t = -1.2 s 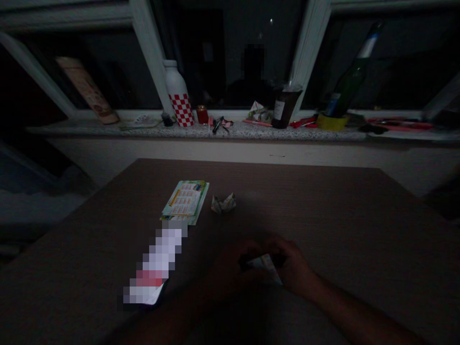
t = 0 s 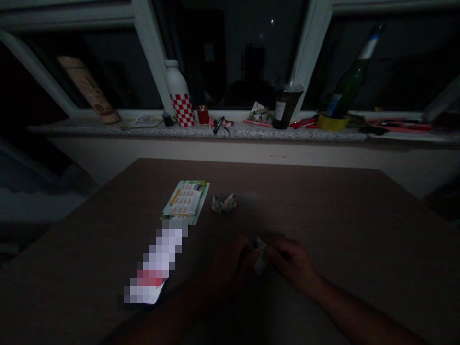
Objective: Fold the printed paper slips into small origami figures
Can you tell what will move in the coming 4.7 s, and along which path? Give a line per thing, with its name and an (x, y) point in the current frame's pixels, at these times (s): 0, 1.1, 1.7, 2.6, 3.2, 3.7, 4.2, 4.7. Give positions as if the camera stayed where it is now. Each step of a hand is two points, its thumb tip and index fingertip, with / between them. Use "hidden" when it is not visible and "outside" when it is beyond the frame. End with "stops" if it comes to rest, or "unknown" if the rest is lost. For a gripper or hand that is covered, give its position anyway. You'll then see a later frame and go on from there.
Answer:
folded printed paper slip: (259, 257) (259, 256) (261, 257) (262, 254) (256, 240) (258, 240) (259, 244) (259, 243)
left hand: (255, 252)/(252, 257) (254, 250)/(252, 237) (256, 249)/(258, 253) (257, 250)/(255, 259) (256, 249)/(259, 247) (258, 256)/(260, 253) (258, 259)/(261, 261) (258, 255)/(259, 261)
right hand: (266, 249)/(270, 265) (258, 252)/(256, 254) (260, 249)/(261, 257) (262, 247)/(263, 261) (260, 251)/(267, 263) (262, 249)/(266, 262) (260, 260)/(260, 269) (261, 256)/(264, 273)

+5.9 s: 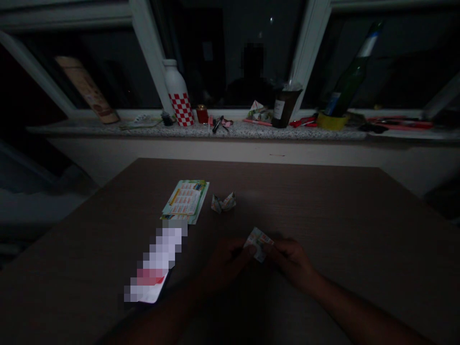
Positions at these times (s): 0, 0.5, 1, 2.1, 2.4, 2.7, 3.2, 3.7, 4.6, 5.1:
folded printed paper slip: (259, 243) (259, 252) (257, 257) (253, 267) (253, 265) (253, 268) (255, 249) (256, 243) (253, 248) (254, 249)
left hand: (256, 246)/(258, 260) (257, 247)/(258, 257) (255, 248)/(256, 257) (255, 251)/(255, 259) (254, 249)/(255, 256) (255, 249)/(255, 259) (252, 240)/(251, 257) (247, 239)/(253, 240) (250, 248)/(256, 239) (250, 249)/(256, 241)
right hand: (264, 247)/(268, 268) (262, 251)/(264, 270) (260, 254)/(265, 272) (258, 258)/(265, 271) (258, 258)/(263, 271) (258, 259)/(262, 271) (262, 246)/(257, 253) (261, 248)/(255, 245) stops

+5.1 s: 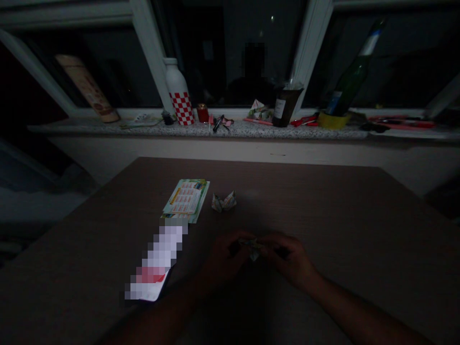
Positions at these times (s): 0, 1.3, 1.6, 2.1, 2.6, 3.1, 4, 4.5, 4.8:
left hand: (250, 248)/(256, 240) (254, 244)/(259, 238) (254, 243)/(259, 245) (253, 241)/(255, 252) (253, 242)/(256, 245) (251, 241)/(252, 250) (246, 241)/(254, 235) stops
right hand: (260, 250)/(255, 245) (264, 244)/(258, 242) (264, 245)/(260, 246) (264, 242)/(262, 251) (266, 239)/(263, 247) (264, 242)/(262, 248) (262, 243)/(259, 235) (260, 249)/(256, 237) (260, 248)/(257, 236)

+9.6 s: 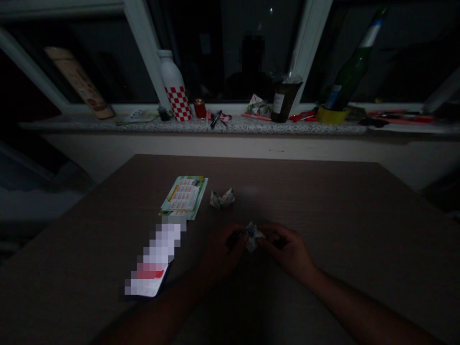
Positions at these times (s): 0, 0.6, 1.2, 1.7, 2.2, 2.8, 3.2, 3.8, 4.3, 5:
folded printed paper slip: (252, 237) (253, 239) (252, 239) (253, 239) (253, 240) (252, 242) (253, 246) stops
left hand: (247, 236)/(250, 234) (248, 237)/(249, 239) (248, 237)/(250, 234) (248, 238)/(251, 233) (248, 238)/(248, 234) (247, 236)/(249, 242) (249, 240)/(247, 247) stops
right hand: (258, 239)/(255, 232) (258, 240)/(256, 233) (258, 238)/(255, 233) (261, 236)/(259, 240) (261, 236)/(259, 236) (260, 243)/(257, 247) (259, 241)/(262, 249) (258, 241)/(263, 251) (258, 241)/(262, 250) (257, 241)/(259, 248)

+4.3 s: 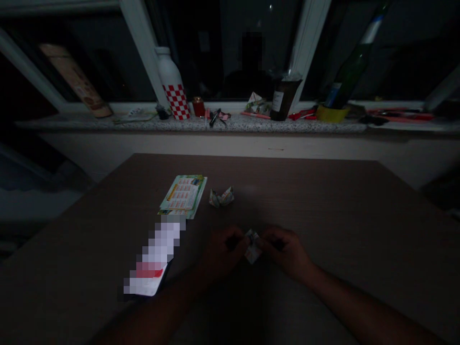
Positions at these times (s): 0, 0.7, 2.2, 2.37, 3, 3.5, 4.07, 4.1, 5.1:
folded printed paper slip: (252, 247) (251, 247) (255, 246) (255, 246) (252, 257) (260, 254) (261, 253) (261, 253) (268, 264)
left hand: (248, 239)/(247, 246) (248, 239)/(246, 246) (250, 240)/(248, 249) (251, 241)/(248, 249) (252, 241)/(254, 243) (254, 241)/(255, 247) (254, 242)/(256, 248) (254, 243)/(257, 249) (260, 258)/(254, 260)
right hand: (257, 240)/(261, 249) (256, 240)/(258, 247) (260, 239)/(262, 246) (259, 239)/(263, 246) (255, 247)/(265, 250) (258, 239)/(264, 239) (258, 240)/(264, 256) (258, 240)/(264, 257) (261, 243)/(271, 260)

